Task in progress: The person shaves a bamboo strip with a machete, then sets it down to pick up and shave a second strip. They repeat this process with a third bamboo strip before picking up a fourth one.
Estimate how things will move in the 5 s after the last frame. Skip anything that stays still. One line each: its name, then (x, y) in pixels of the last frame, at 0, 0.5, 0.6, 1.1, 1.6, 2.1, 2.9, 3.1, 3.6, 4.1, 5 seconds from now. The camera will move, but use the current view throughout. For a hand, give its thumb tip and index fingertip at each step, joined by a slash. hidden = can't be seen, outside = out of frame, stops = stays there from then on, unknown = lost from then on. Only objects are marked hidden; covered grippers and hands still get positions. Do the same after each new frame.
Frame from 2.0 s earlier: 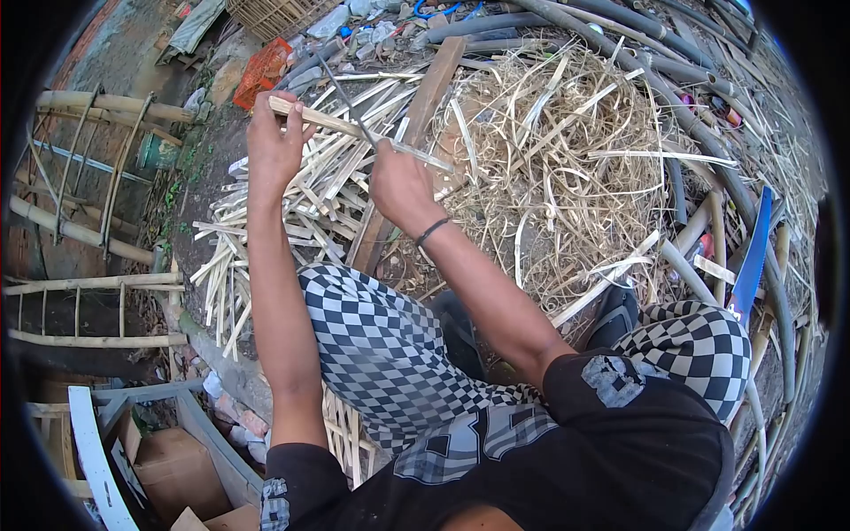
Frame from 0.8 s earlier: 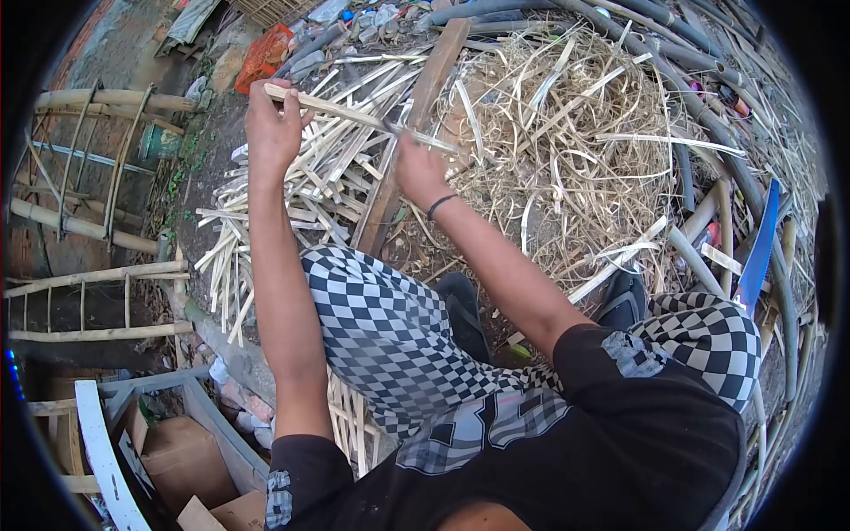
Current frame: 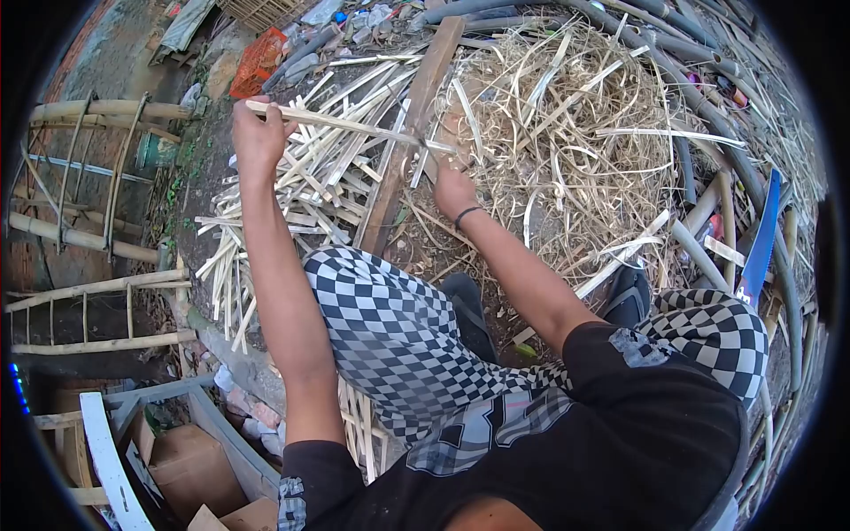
machete: (428, 146) (440, 148) (436, 142) (450, 152) (462, 174) (398, 87) (377, 32) (375, 36) (369, 45) (368, 41) (361, 37)
bamboo strip: (348, 126) (352, 121) (351, 119) (355, 115) (356, 113) (341, 103) (377, 101) (381, 103) (379, 107) (382, 105) (381, 99)
left hand: (275, 99)/(267, 98) (280, 92)/(273, 88) (283, 88)/(277, 85) (284, 80)/(277, 77) (286, 78)/(278, 75) (303, 61)/(303, 52) (386, 96)/(371, 73) (381, 97)/(376, 73) (397, 98)/(380, 78) (399, 102)/(385, 78) (391, 93)/(383, 88)
right hand: (438, 176)/(437, 164) (450, 173)/(452, 162) (447, 167)/(447, 157) (460, 177)/(461, 169) (460, 202)/(466, 202) (406, 124)/(397, 111) (391, 101)/(381, 61) (394, 101)/(380, 62) (388, 100)/(381, 65) (391, 99)/(383, 67) (391, 101)/(388, 65)

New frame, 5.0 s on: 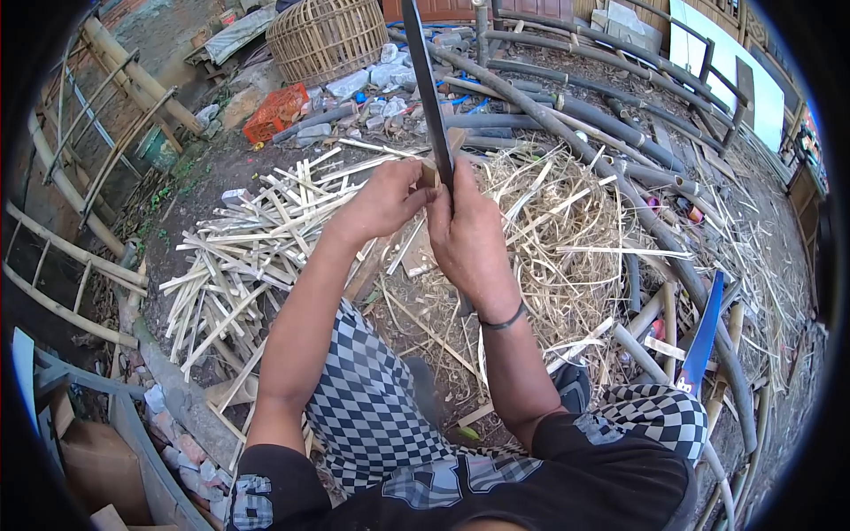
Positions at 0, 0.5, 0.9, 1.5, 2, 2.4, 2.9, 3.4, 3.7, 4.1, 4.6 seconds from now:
machete: (437, 139) (434, 138) (429, 154) (450, 143) (439, 144) (426, 162) (416, 172) (402, 184) (400, 183) (403, 199) (424, 234)
bamboo strip: (428, 186) (423, 191) (421, 196) (435, 196) (425, 200) (414, 201) (407, 201) (388, 187) (390, 185) (387, 183) (392, 191)
left hand: (431, 185)/(424, 179) (425, 180)/(419, 174) (422, 184)/(418, 176) (423, 166)/(415, 137) (425, 149)/(420, 139) (406, 142)/(402, 137) (390, 142)/(384, 135) (377, 143)/(365, 140) (377, 140)/(368, 137) (364, 135)/(356, 133) (357, 136)/(348, 138)
right hand: (442, 189)/(446, 165) (442, 188)/(441, 155) (440, 195)/(431, 159) (459, 178)/(455, 144) (454, 181)/(443, 144) (435, 190)/(431, 165) (421, 188)/(421, 178) (409, 207)/(408, 197) (407, 210)/(410, 202) (414, 232)/(414, 225) (425, 252)/(426, 244)

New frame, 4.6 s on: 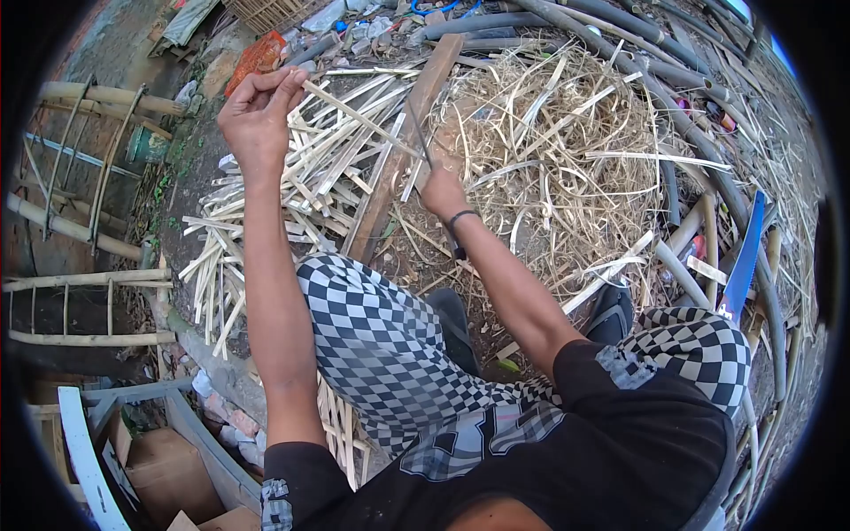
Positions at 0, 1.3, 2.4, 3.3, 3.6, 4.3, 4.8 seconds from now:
machete: (426, 154) (350, 146) (432, 185) (450, 187) (400, 96) (378, 30) (399, 38)
bamboo strip: (361, 119) (348, 136) (342, 131) (345, 116) (360, 108) (357, 83) (394, 97)
left hand: (300, 70)/(290, 76) (260, 93)/(250, 104) (261, 86)/(250, 96) (271, 72)/(256, 61) (318, 69)/(311, 46) (370, 69)/(363, 55) (412, 112)/(399, 78)
right hand: (431, 174)/(431, 165) (380, 185)/(376, 170) (441, 205)/(445, 200) (450, 201)/(454, 200) (411, 125)/(411, 122) (393, 93)/(388, 53) (417, 91)/(416, 56)

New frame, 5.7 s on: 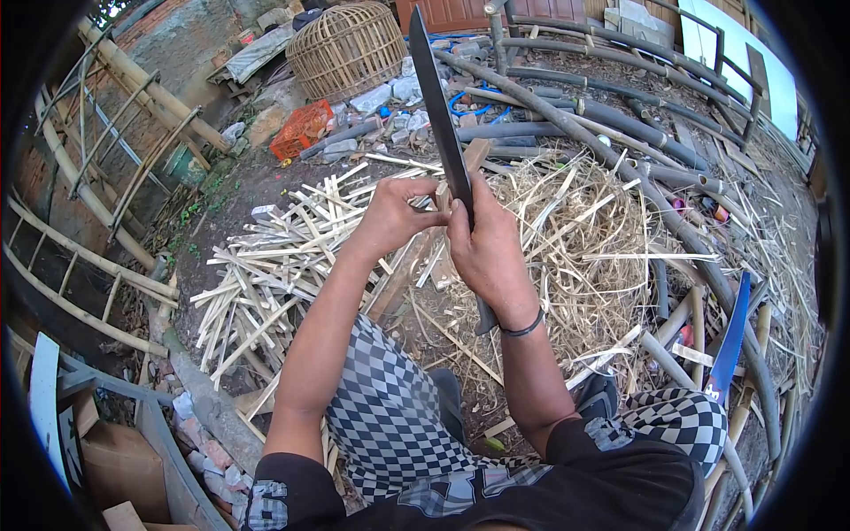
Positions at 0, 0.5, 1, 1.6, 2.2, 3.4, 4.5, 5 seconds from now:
machete: (453, 162) (451, 162) (456, 154) (448, 156) (434, 144) (415, 165) (379, 196) (388, 155)
bamboo strip: (444, 202) (443, 202) (447, 192) (443, 190) (430, 181) (409, 183) (372, 192) (389, 177)
left hand: (442, 213)/(445, 188) (442, 211)/(444, 192) (448, 202)/(444, 172) (443, 205)/(446, 173) (433, 196)/(428, 168) (395, 149)/(392, 141) (354, 169)/(351, 164) (379, 154)/(375, 149)
right hand: (460, 202)/(465, 172) (460, 204)/(465, 173) (462, 199)/(468, 169) (452, 202)/(459, 171) (439, 201)/(450, 165) (425, 197)/(429, 182) (393, 221)/(401, 217) (398, 175)/(405, 168)

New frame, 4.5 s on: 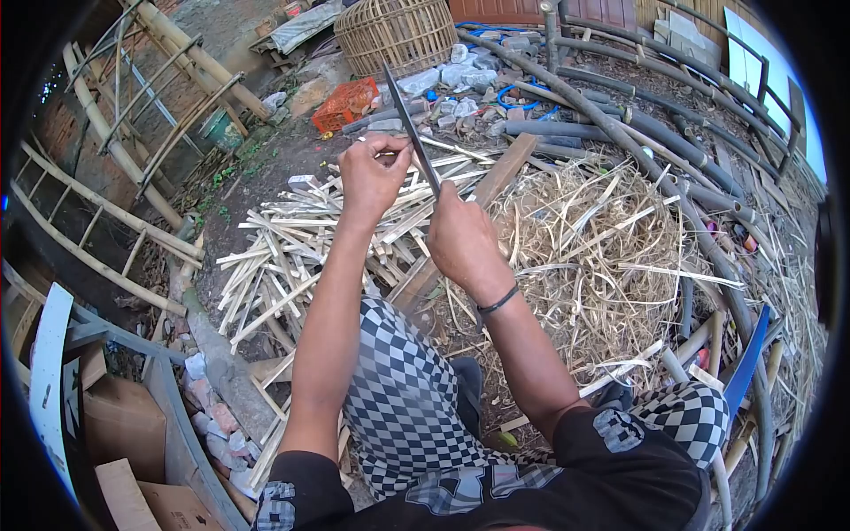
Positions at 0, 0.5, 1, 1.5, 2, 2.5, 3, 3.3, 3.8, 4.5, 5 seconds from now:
machete: (430, 175) (444, 134) (448, 180) (444, 166) (470, 206) (451, 185) (447, 180) (460, 192) (462, 195) (497, 239) (490, 237)
bamboo strip: (422, 170) (443, 157) (438, 177) (438, 172) (449, 185) (463, 192) (472, 197) (465, 197) (471, 198) (464, 198) (463, 195)
left hand: (406, 145)/(403, 140) (435, 132)/(430, 127) (418, 142)/(412, 139) (423, 137)/(417, 134) (423, 138)/(408, 133) (423, 138)/(422, 129) (428, 147)/(427, 140) (419, 148)/(419, 143) (425, 150)/(426, 145) (423, 145)/(421, 139) (421, 139)/(421, 133)
right hand: (442, 202)/(450, 199) (453, 155)/(460, 150) (463, 206)/(465, 193) (459, 201)/(458, 189) (481, 233)/(481, 224) (458, 218)/(463, 209) (459, 219)/(461, 207) (469, 224)/(468, 208) (476, 230)/(475, 220) (498, 260)/(501, 253) (498, 267)/(500, 258)

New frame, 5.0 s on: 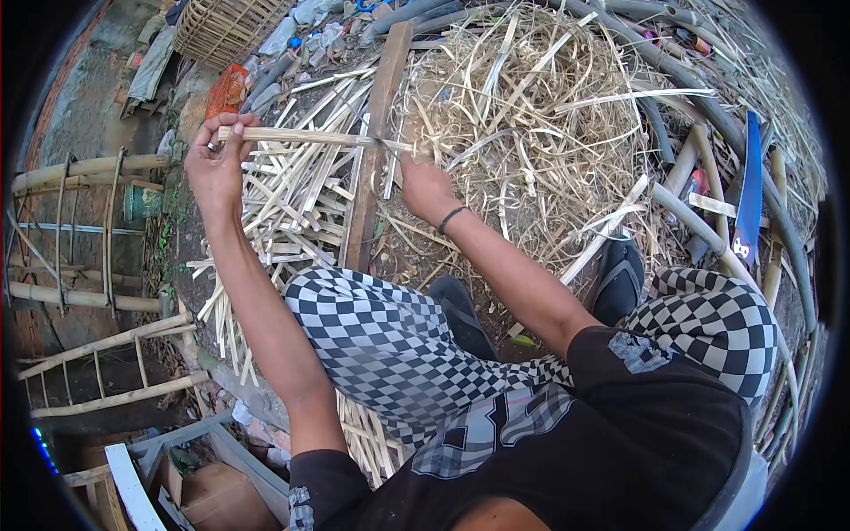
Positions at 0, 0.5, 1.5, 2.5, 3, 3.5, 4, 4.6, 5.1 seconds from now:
machete: (392, 151) (399, 157) (385, 147) (294, 71) (296, 91) (290, 89) (291, 94) (297, 79) (296, 96)
left hand: (240, 119)/(238, 113) (241, 119)/(238, 112) (249, 130)/(250, 124) (299, 127)/(300, 103) (322, 137)/(326, 110) (322, 135)/(325, 111) (330, 136)/(334, 110) (327, 126)/(326, 114) (296, 124)/(279, 93)
right hand: (416, 178)/(415, 166) (425, 190)/(421, 169) (407, 173)/(408, 162) (328, 125)/(314, 98) (332, 141)/(322, 102) (331, 143)/(319, 111) (329, 140)/(315, 104) (335, 127)/(324, 93) (328, 132)/(312, 95)

